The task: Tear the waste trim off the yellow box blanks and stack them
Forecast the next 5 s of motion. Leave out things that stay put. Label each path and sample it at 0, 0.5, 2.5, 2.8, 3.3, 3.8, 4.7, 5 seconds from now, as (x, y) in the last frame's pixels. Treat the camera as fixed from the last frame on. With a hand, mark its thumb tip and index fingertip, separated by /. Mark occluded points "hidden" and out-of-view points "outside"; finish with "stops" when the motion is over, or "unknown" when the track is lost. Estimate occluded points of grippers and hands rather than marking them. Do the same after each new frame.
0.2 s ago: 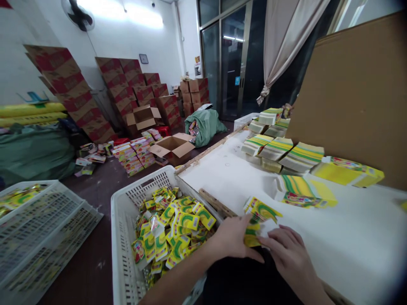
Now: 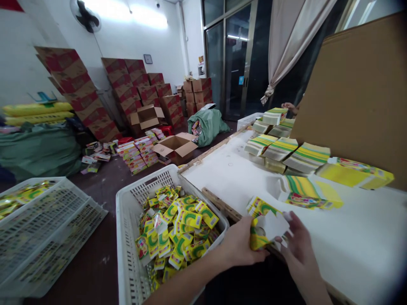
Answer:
yellow-green printed box: (262, 232) (267, 244) hidden hidden hidden hidden hidden hidden
yellow-green printed box: (265, 208) (265, 208) hidden (268, 215) (260, 210) (257, 217) (260, 215) (269, 220)
left hand: (269, 257)/(259, 224) (269, 262)/(267, 227) (187, 217)/(188, 209) (177, 221)/(179, 213) (218, 225)/(215, 204) (258, 207)/(258, 201) (254, 209)/(253, 205) (256, 218)/(248, 201)

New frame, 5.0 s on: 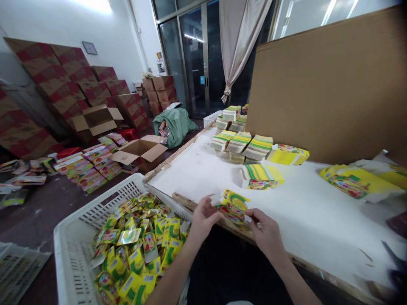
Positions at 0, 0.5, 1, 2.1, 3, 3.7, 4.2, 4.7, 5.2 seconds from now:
yellow-green printed box: (231, 213) (228, 218) (231, 232) (184, 224) (174, 230) stops
yellow-green printed box: (236, 200) (236, 200) (236, 200) (242, 205) (233, 205) (230, 219) (230, 232) (237, 240) (224, 228)
left hand: (222, 213)/(215, 197) (236, 238)/(225, 212) (235, 247)/(230, 218) (186, 236)/(182, 214) (226, 223)/(228, 215) (219, 213)/(218, 207) (235, 246)/(228, 218) (235, 251)/(234, 223) (225, 243)/(221, 219)
right hand: (250, 218)/(243, 215) (241, 218)/(245, 198) (232, 224)/(230, 205) (244, 216)/(239, 202) (240, 223)/(239, 206) (244, 223)/(238, 219) (242, 229)/(242, 210) (236, 225)/(229, 210) (238, 236)/(227, 221)

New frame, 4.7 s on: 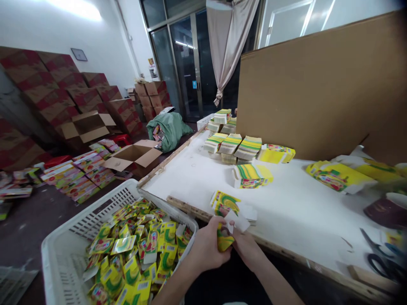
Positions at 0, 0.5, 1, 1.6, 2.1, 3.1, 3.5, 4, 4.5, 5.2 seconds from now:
yellow-green printed box: (226, 236) (215, 226) (190, 226) (158, 226) stops
yellow-green printed box: (228, 202) (228, 202) (227, 205) (214, 213) (221, 217) (226, 230) (219, 225) (210, 221) (148, 255) (148, 255)
yellow-green printed box: hidden hidden hidden (227, 201) (227, 201) (227, 201) (227, 201) (227, 201) (227, 204) (218, 208)
left hand: (228, 248)/(225, 221) (217, 242)/(213, 218) (192, 240)/(187, 215) (213, 203)/(219, 201) (211, 211)/(213, 208) (227, 242)/(226, 219) (220, 237)/(217, 217) (211, 233)/(207, 215) (199, 241)/(196, 226) (216, 203)/(219, 198)
right hand: (227, 222)/(221, 209) (230, 234)/(219, 220) (233, 217)/(233, 200) (226, 229)/(228, 212) (233, 219)/(228, 215) unknown

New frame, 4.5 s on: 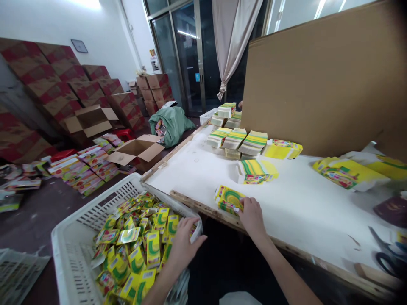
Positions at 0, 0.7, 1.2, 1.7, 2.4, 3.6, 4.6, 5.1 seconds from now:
yellow-green printed box: (231, 199) (223, 202) (222, 203) (219, 203) (221, 206) (235, 206) (237, 217) (231, 218)
left hand: (202, 235)/(199, 220) (220, 199)/(223, 193) (213, 197)/(218, 190) unknown
right hand: (241, 209)/(239, 203) (235, 216)/(236, 211) (228, 220)/(233, 211) (230, 218)/(233, 211) (233, 221)/(234, 213) (246, 212)/(236, 205) (238, 221)/(230, 206) (241, 229)/(228, 221)

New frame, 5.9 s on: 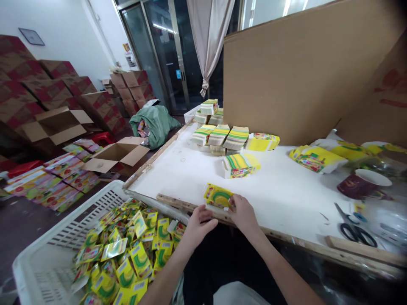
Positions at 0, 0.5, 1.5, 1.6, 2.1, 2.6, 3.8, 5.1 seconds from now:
yellow-green printed box: (220, 197) (208, 206) (222, 220) (224, 222) (220, 215) (214, 216) (155, 231) (155, 231)
yellow-green printed box: hidden (217, 192) (217, 192) (217, 192) (217, 192) (217, 192) (212, 202) (214, 215)
left hand: (216, 219)/(211, 205) (202, 196)/(205, 191) (225, 231)/(219, 204) (224, 234)/(222, 210) (219, 228)/(215, 208) (210, 226)/(209, 207) (205, 198)/(210, 197) (218, 228)/(213, 205)
right hand: (232, 208)/(230, 205) (214, 224)/(219, 211) (226, 210)/(220, 197) (221, 213)/(216, 200) (227, 216)/(219, 201) (220, 222)/(214, 203) (226, 214)/(220, 205) (225, 218)/(215, 206)

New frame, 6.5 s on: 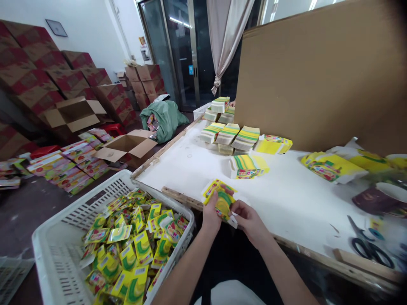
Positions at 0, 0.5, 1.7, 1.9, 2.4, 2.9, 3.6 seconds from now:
yellow-green printed box: (221, 202) (225, 204) (223, 218) (220, 215) (194, 212) (165, 218) (165, 218)
yellow-green printed box: hidden (225, 188) (225, 188) (225, 188) (225, 190) (222, 194) (219, 204)
left hand: (216, 191)/(222, 188) (218, 196)/(217, 194) (223, 229)/(221, 205) (220, 228)/(219, 209) (197, 223)/(194, 205) (220, 211)/(217, 201) (211, 201)/(214, 199)
right hand: (230, 217)/(233, 215) (238, 209)/(235, 205) (230, 222)/(221, 207) (231, 225)/(218, 209) (228, 206)/(228, 193) (233, 207)/(231, 206) (223, 217)/(224, 210)

